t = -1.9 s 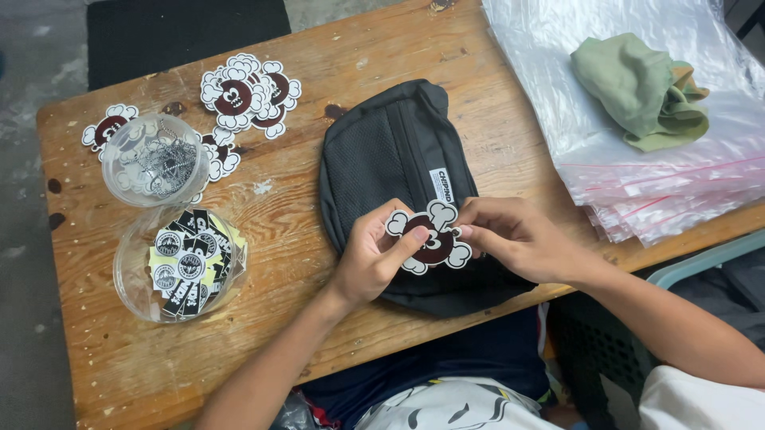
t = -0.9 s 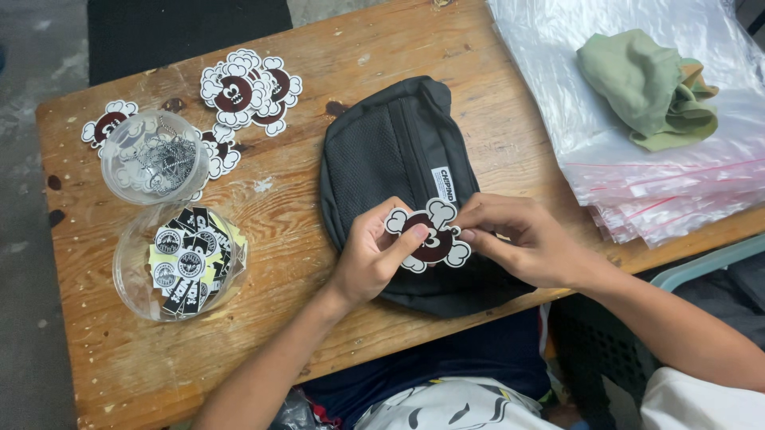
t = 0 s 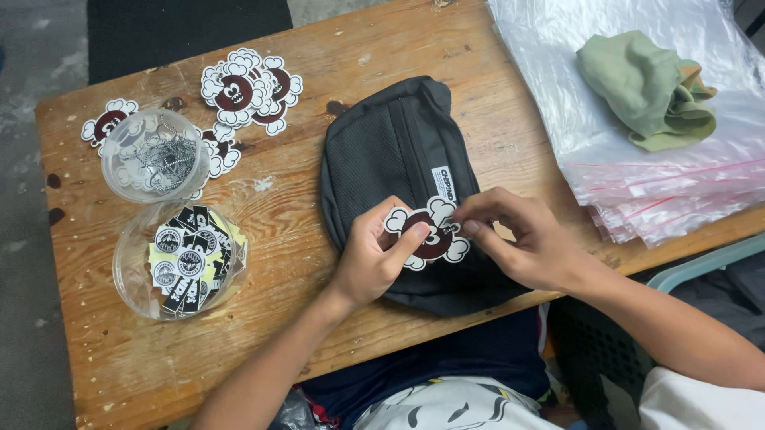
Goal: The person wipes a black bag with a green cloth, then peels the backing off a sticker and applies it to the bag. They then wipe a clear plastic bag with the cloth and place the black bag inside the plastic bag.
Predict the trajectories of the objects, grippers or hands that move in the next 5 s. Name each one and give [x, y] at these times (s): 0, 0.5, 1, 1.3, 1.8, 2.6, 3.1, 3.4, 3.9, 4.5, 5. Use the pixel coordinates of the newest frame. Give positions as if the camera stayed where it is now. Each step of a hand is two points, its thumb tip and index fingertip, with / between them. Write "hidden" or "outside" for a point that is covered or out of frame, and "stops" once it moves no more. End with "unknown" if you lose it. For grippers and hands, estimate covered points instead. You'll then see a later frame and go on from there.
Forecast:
skull and crossbones tag: [428, 234] [430, 237] [439, 243] [435, 241] [453, 239] [444, 250] [451, 252] [448, 253] [460, 249] stops
metal safety pin: [454, 223] [465, 222] [486, 229] [484, 237] [476, 245] [473, 246] [480, 242] [485, 239] hidden hidden [497, 241]
left hand: [427, 225]/[424, 235] [428, 227]/[425, 235] [440, 232]/[435, 220] [440, 236]/[436, 224] [463, 238]/[486, 217] [464, 229]/[466, 236] [484, 246]/[484, 238] [481, 243]/[474, 248] [492, 237]/[496, 229] [490, 231]/[490, 238] [494, 235]/[494, 238]
right hand: [467, 224]/[454, 215] [483, 203]/[473, 199] [510, 218]/[504, 214] [505, 230]/[503, 228] [486, 244]/[488, 244] [489, 243]/[489, 239] [495, 248]/[490, 245] [503, 238]/[495, 235] [499, 246]/[493, 240] [491, 273]/[504, 246] [510, 252]/[513, 250]

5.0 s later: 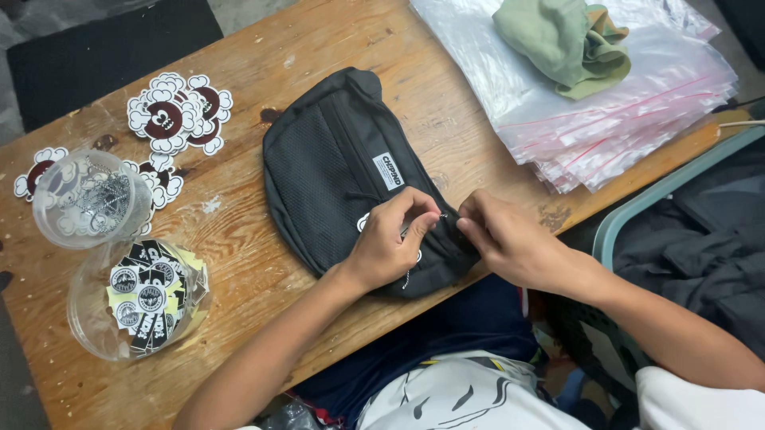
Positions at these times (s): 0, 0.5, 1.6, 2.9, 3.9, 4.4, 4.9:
skull and crossbones tag: [403, 234] [396, 234] [372, 224] [367, 226] [396, 240] [403, 234] [403, 231]
metal safety pin: [440, 216] [453, 222] [449, 219] [442, 234] [434, 223] [431, 217] [439, 220]
left hand: [436, 211]/[437, 214] [442, 218]/[447, 219] [444, 221]/[457, 220] [444, 208]/[448, 218] [392, 188]/[426, 181] [428, 229]/[434, 215] [437, 211]/[438, 217]
right hand: [460, 224]/[464, 221] [457, 212]/[448, 207] [451, 213]/[442, 210] [455, 236]/[460, 238] [406, 240]/[407, 234] [442, 220]/[439, 217] [453, 212]/[445, 200]

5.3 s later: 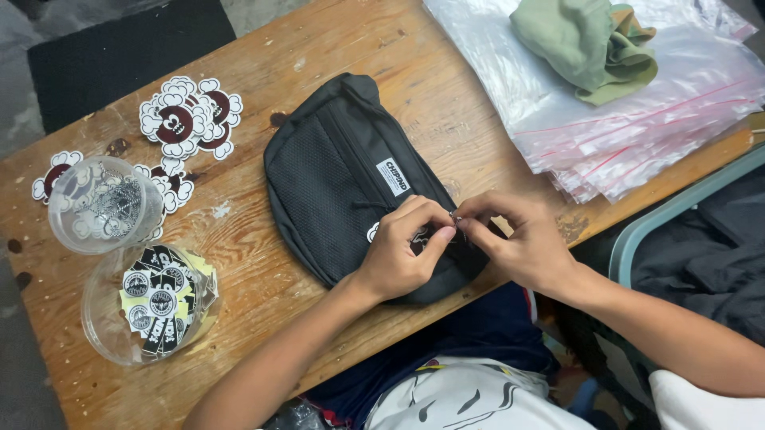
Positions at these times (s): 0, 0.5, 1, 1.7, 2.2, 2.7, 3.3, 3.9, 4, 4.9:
left hand: [451, 227]/[456, 227] [453, 230]/[447, 233] [452, 227]/[447, 234] [452, 228]/[454, 233] [449, 240]/[451, 236] [450, 236]/[451, 233] [448, 228]/[455, 231] [440, 221]/[436, 234] [438, 222]/[434, 236] [445, 230]/[449, 231]
right hand: [459, 219]/[449, 212] [457, 222]/[452, 220] [460, 223]/[452, 223] [460, 226]/[455, 226] [458, 225]/[456, 235] [457, 235]/[461, 228] [456, 231]/[460, 227] [457, 226]/[460, 224] [457, 226]/[464, 225] [458, 223]/[462, 235]

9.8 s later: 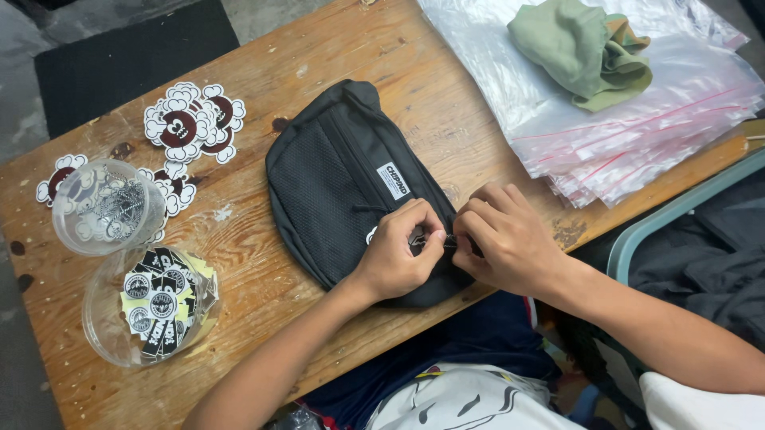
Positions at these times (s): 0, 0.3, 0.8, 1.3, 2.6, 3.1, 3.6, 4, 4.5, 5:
black zippered pouch bag: [361, 190] [361, 190] [361, 190] [362, 190] [362, 189] [363, 191] [367, 208] [349, 215] [716, 278] outside
skull and crossbones tag: [411, 244] [411, 244] [413, 244] [413, 244] [411, 242] [376, 237] [399, 264] stops
metal safety pin: [449, 241] [450, 241] [450, 242] hidden [448, 239] [454, 248] [439, 256] stops
left hand: [441, 231]/[438, 241] [440, 232]/[439, 241] [441, 231]/[439, 242] [442, 230]/[439, 241] [436, 229]/[433, 235] [448, 236]/[457, 226] [457, 346]/[465, 311] [359, 359]/[338, 352] [524, 277]/[506, 261] outside
right hand: [457, 232]/[463, 236] [457, 231]/[463, 236] [459, 232]/[462, 236] [456, 234]/[461, 236] [458, 233]/[465, 238] [460, 215]/[462, 215] [323, 145]/[311, 87] [374, 130]/[401, 104] outside outside

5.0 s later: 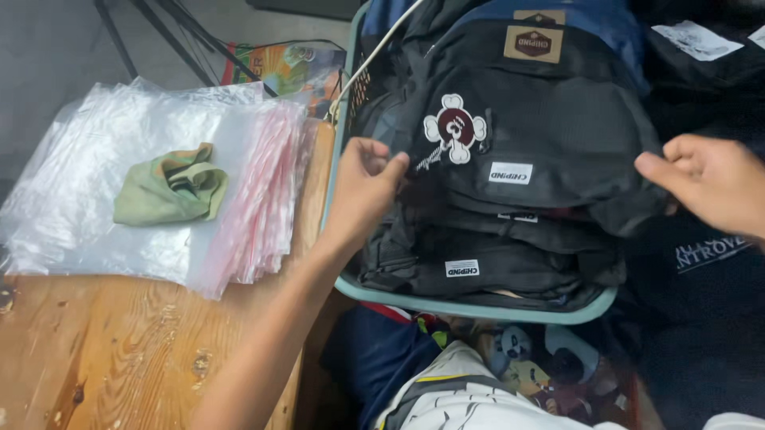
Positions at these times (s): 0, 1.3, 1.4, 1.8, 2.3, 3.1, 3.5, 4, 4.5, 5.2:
black zippered pouch bag: [524, 149] [377, 216] [377, 216] [377, 216] hidden hidden hidden hidden hidden hidden
green cloth: [171, 188] [156, 175] [147, 171] [124, 254] outside outside outside outside [18, 351] [101, 357]
clear plastic zip bag: hidden [115, 219] [100, 228] [68, 349] outside outside stops
left hand: [402, 154]/[386, 155] [172, 253]/[175, 254] [149, 260]/[146, 259] [113, 408]/[106, 407] outside outside outside outside outside outside
right hand: [640, 162]/[658, 184] [144, 182]/[141, 164] [136, 180]/[128, 157] [106, 271]/[92, 250] outside outside outside outside [39, 380]/[25, 365] [136, 368]/[85, 377]

